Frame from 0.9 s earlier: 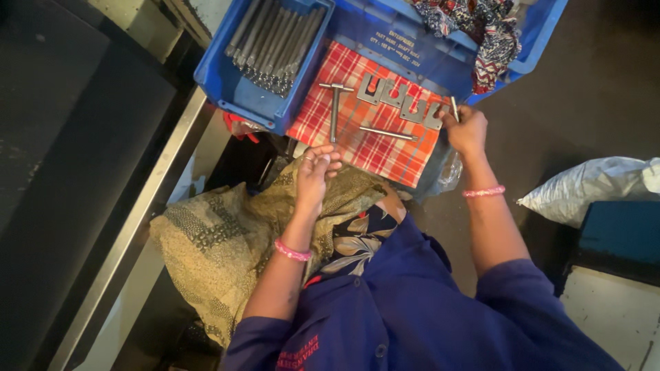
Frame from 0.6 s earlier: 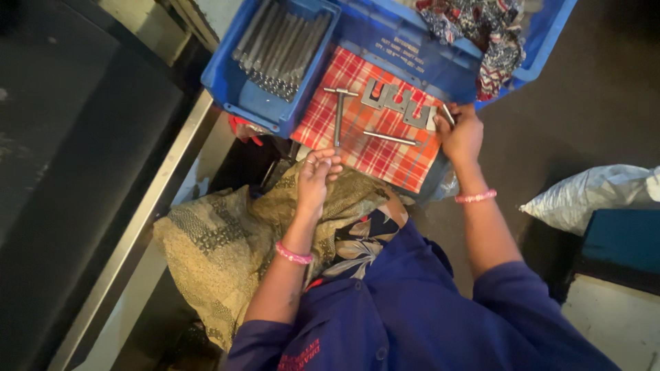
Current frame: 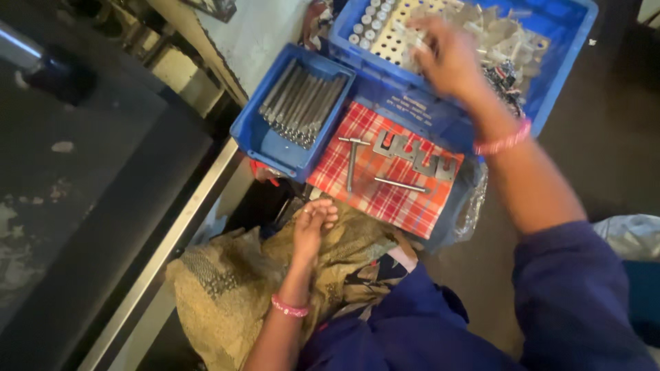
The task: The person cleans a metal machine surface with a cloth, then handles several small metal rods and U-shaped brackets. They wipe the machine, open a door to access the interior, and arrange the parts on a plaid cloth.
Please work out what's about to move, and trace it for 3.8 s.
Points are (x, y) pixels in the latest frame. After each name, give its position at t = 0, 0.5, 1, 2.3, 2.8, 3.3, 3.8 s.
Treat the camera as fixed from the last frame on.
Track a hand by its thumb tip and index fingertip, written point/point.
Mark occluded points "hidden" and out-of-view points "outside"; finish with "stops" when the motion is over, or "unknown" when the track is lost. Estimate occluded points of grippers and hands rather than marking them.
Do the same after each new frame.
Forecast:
shiny metal rod: (421, 41) outside outside hidden hidden hidden hidden
dark steel rod: hidden hidden hidden hidden hidden (287, 95) (376, 123)
left hand: (322, 209)/(329, 204) (306, 199)/(312, 194) (308, 200)/(313, 195) (304, 190)/(310, 187) (301, 195)/(304, 189) (296, 205)/(299, 199) (293, 213)/(297, 208)
right hand: (416, 52)/(420, 35) outside outside outside (291, 106)/(275, 91) (299, 102)/(285, 92) (366, 129)/(365, 120)

